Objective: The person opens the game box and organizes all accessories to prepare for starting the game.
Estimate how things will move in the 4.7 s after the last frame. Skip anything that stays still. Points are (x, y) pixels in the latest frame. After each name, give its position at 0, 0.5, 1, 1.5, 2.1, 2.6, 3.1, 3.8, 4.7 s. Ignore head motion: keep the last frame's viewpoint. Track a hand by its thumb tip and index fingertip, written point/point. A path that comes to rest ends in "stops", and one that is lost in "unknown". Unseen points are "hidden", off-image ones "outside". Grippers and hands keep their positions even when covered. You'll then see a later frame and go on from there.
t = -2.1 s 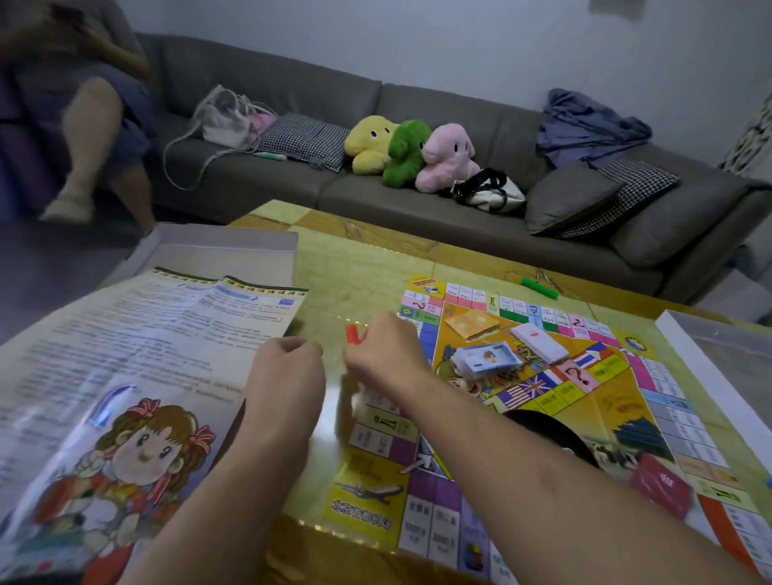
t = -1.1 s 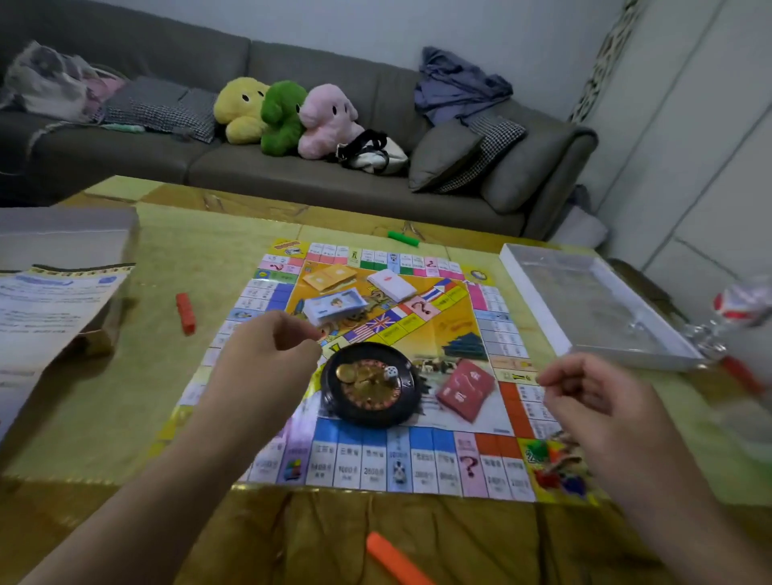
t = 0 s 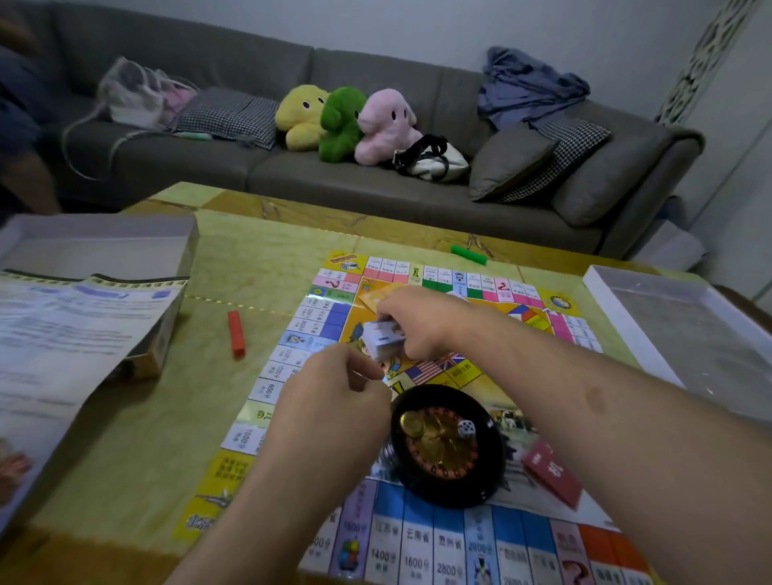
small bunch of blue play banknotes: hidden hidden hidden (384, 333) (386, 379) (374, 377) (380, 380) (390, 378) outside
left hand: (371, 385)/(389, 376) (371, 384)/(388, 376) (373, 384)/(390, 378) (378, 384)/(399, 382) (365, 380)/(373, 391) (349, 374)/(360, 385) (358, 380)/(368, 389) (371, 370)/(374, 386) (536, 582)/outside
right hand: (406, 347)/(388, 330) (400, 363)/(390, 324) (400, 340)/(393, 326) (405, 341)/(405, 341) (414, 347)/(405, 350) (415, 337)/(405, 337) (423, 320)/(415, 320) (437, 311)/(426, 304) outside

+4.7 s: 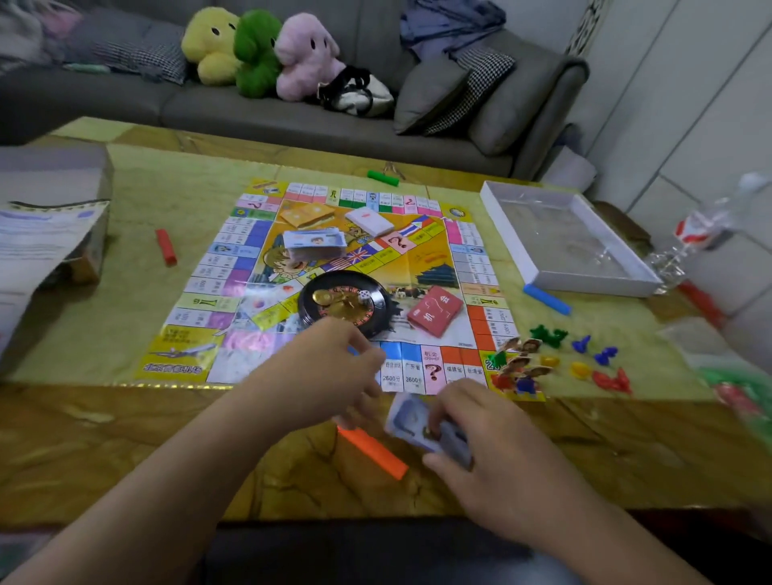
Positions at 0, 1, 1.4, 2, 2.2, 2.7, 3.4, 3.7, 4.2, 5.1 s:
small bunch of blue play banknotes: hidden hidden (308, 221) (279, 262) (283, 262) (306, 248) (511, 271) (534, 301) (547, 313) (547, 313)
left hand: (384, 350)/(379, 368) (286, 250)/(299, 253) (280, 240)/(295, 254) (246, 245)/(265, 261) (250, 248)/(266, 261) (288, 232)/(302, 252) (443, 268)/(459, 281) (427, 272)/(445, 284) (338, 264)/(353, 272) (290, 242)/(301, 246)
right hand: (412, 454)/(433, 431) (319, 242)/(317, 245) (324, 215)/(320, 221) (322, 244)/(322, 248) (321, 241)/(320, 246) (325, 235)/(324, 247) (510, 284)/(522, 278) (539, 310)/(544, 305) (389, 248)/(376, 240) (321, 225)/(320, 229)

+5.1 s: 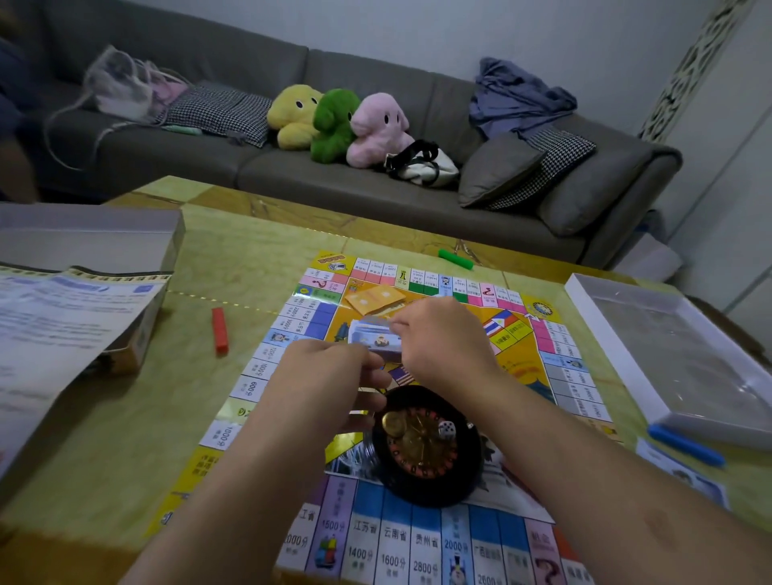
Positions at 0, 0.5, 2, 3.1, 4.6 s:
small bunch of blue play banknotes: (379, 323) (347, 365) (418, 365) (496, 275) (496, 275)
left hand: (370, 360)/(383, 367) (331, 375)/(339, 371) (420, 361)/(446, 376) (353, 341)/(375, 333) (331, 356)/(335, 359)
right hand: (400, 327)/(396, 329) (391, 329)/(383, 327) (434, 396)/(448, 367) (432, 302)/(421, 301) (384, 341)/(372, 344)

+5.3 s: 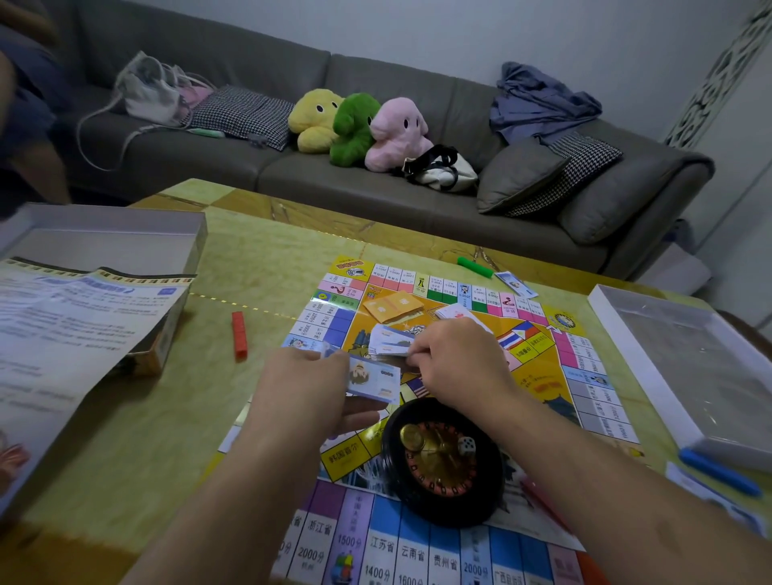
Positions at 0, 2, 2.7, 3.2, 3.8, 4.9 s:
small bunch of blue play banknotes: (365, 378) (206, 382) stops
white die: (467, 444) (467, 444) (467, 444) (467, 444) (472, 446) (587, 483)
left hand: (342, 363)/(345, 367) (278, 314)/(286, 309) outside outside (420, 430)/(427, 399) (563, 484)/(576, 490)
right hand: (408, 347)/(408, 354) (291, 421)/(287, 398) outside outside (473, 471)/(464, 428) (569, 491)/(571, 469)

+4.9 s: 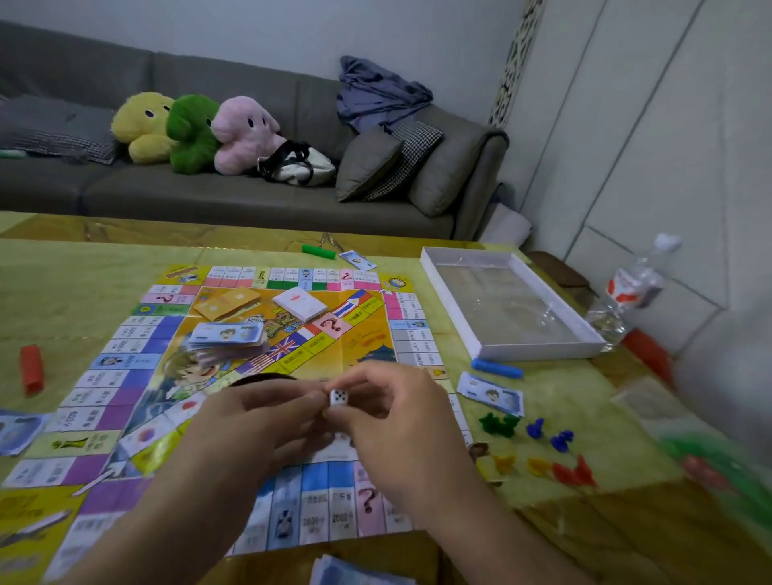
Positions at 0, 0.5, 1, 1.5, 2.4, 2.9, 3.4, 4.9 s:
white die: (339, 397) (488, 340) (526, 286) (467, 285) stops
gold coin: hidden (495, 336) (522, 329) (538, 325) (538, 325) (538, 325) hidden (520, 317)
bunch of colorful plastic pawns: (534, 449) (534, 449) (534, 449) (534, 449) (491, 423) (511, 403) (506, 264) (460, 273)
left hand: (324, 403)/(332, 405) (416, 392)/(445, 391) (492, 342)/(511, 325) (487, 326)/(506, 313) (487, 368)/(514, 379) (481, 372)/(511, 383) (498, 341)/(514, 332) (493, 345)/(508, 338)
right hand: (330, 407)/(327, 390) (491, 352)/(490, 335) (527, 294)/(526, 284) (578, 312)/(552, 306) (494, 428)/(494, 392) (523, 410)/(526, 418) (507, 266)/(515, 279) (529, 327)/(519, 314)

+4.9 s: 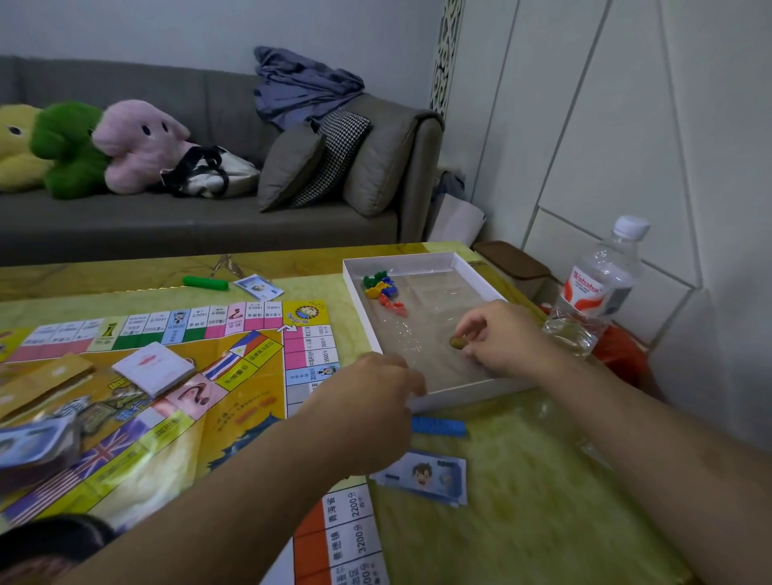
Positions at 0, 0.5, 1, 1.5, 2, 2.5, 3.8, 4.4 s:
gold coin: (458, 341) (417, 320) (381, 300) stops
clear bag of green and red houses: (728, 536) (728, 536) (728, 536) (728, 536) (728, 536) (668, 487) (435, 253) (431, 276)
left hand: (410, 403)/(432, 386) (405, 406)/(432, 384) (411, 396)/(430, 381) (438, 402)/(451, 395) (495, 487)/(523, 504) (490, 499)/(527, 521) (433, 406)/(439, 398) (431, 405)/(427, 407)
right hand: (469, 354)/(455, 340) (459, 355)/(459, 351) (401, 277)/(392, 286) (522, 423)/(499, 417) outside/(605, 530) (738, 541)/(717, 497) (428, 258)/(445, 247) (439, 277)/(446, 274)

